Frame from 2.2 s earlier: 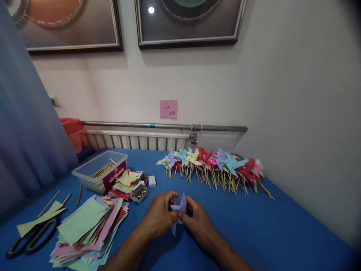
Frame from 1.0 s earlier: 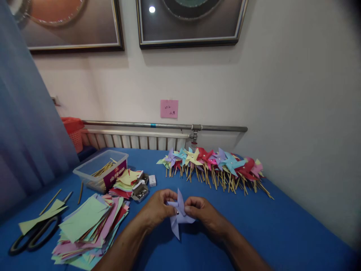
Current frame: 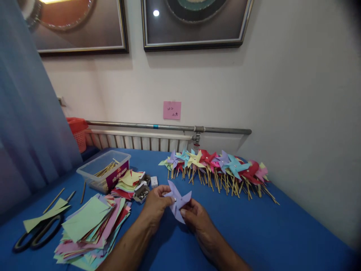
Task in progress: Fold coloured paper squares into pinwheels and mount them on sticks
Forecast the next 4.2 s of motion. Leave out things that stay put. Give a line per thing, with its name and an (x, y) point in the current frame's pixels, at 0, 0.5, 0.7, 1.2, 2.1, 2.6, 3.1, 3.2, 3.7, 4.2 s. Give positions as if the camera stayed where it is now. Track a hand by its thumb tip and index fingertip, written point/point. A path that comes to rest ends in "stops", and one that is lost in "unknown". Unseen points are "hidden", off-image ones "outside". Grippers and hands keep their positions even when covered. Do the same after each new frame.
lavender paper pinwheel: (177, 202) (177, 202) (177, 202) (180, 202) (182, 205) (185, 207) (186, 206) (186, 206) (185, 206) (177, 203)
left hand: (177, 199)/(175, 190) (176, 200)/(176, 192) (177, 201)/(176, 193) (181, 199)/(177, 192) (176, 206)/(182, 201) (177, 208)/(183, 203) (177, 208)/(183, 203) (177, 208)/(183, 203) (177, 208)/(183, 203) (176, 201)/(174, 193)
right hand: (180, 208)/(178, 198) (180, 210)/(178, 205) (179, 209)/(177, 204) (181, 204)/(181, 209) (183, 209)/(183, 208) (181, 209)/(183, 210) (181, 208)/(186, 210) (181, 208)/(186, 209) (181, 206)/(187, 208) (179, 211)/(179, 205)

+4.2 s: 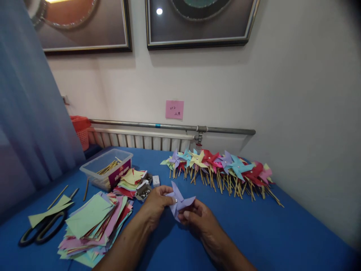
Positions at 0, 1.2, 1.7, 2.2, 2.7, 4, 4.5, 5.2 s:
lavender paper pinwheel: (179, 202) (181, 204) (181, 205) (183, 206) stops
left hand: (178, 201)/(176, 193) (179, 204)/(179, 196) (179, 205)/(180, 196) (181, 205)/(180, 197) (183, 209)/(182, 199) (118, 157)/(117, 159) (121, 160)/(117, 160) (111, 159)/(110, 160)

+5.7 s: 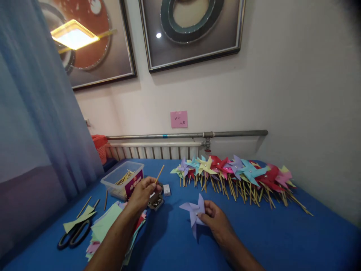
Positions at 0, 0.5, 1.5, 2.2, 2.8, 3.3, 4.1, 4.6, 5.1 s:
thin wooden stick: (156, 181) (176, 203) (181, 207) (184, 203) (185, 205) (186, 199) (187, 211) stops
left hand: (158, 183)/(158, 184) (174, 206)/(174, 213) (185, 207)/(182, 214) (195, 218)/(192, 207) (194, 220)/(192, 210) (187, 200)/(189, 209) (184, 212)/(187, 218) (184, 213)/(186, 220) (185, 213)/(186, 221)
right hand: (197, 213)/(196, 206) (200, 207)/(201, 201) (198, 206)/(200, 203) (192, 216)/(193, 210) (190, 218)/(190, 212) (194, 215)/(194, 212) (198, 208)/(200, 205) stops

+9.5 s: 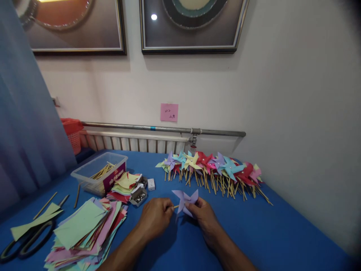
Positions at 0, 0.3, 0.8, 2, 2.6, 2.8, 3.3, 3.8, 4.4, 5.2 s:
lavender paper pinwheel: (184, 202) (184, 202) (184, 205) (171, 184) (172, 184) (173, 184) (167, 188) (178, 181) (173, 184) (179, 181)
thin wooden stick: (173, 207) (173, 208) (172, 210) (174, 209) (175, 209) (175, 208) (172, 211) (179, 203) (176, 208) (179, 204)
left hand: (170, 207)/(171, 216) (171, 208)/(172, 216) (171, 210)/(171, 218) (179, 198)/(174, 204) (178, 198)/(175, 203) (176, 195)/(173, 201) (158, 181)/(158, 187) (179, 197)/(175, 204) (163, 186)/(161, 193) (174, 194)/(171, 201)
right hand: (183, 201)/(182, 197) (183, 202)/(182, 200) (183, 204)/(182, 199) (173, 212)/(175, 222) (174, 214)/(176, 222) (175, 213)/(176, 221) (173, 218)/(176, 226) (177, 209)/(180, 217) (174, 213)/(178, 221) (176, 209)/(180, 216)

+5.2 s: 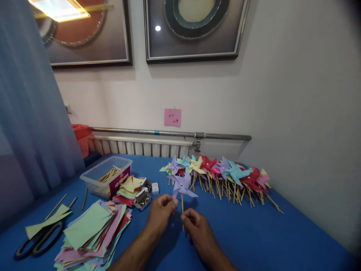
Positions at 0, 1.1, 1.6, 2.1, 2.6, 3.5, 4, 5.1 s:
lavender paper pinwheel: (182, 186) (178, 188) (180, 187) (177, 190) (181, 186) (175, 190) (182, 186) (177, 188)
thin wooden stick: (183, 209) (180, 211) (181, 211) (178, 215) (182, 211) (178, 214) (182, 209) (179, 214)
left hand: (178, 199)/(175, 206) (168, 190)/(165, 191) (177, 202)/(173, 210) (164, 190)/(163, 196) (180, 204)/(179, 205) (165, 191)/(164, 195) (173, 194)/(169, 197) (169, 192)/(167, 197)
right hand: (180, 214)/(184, 221) (178, 217)/(181, 225) (179, 217)/(182, 225) (177, 220)/(180, 227) (179, 216)/(182, 224) (177, 220)/(179, 228) (179, 214)/(182, 223) (177, 219)/(180, 227)

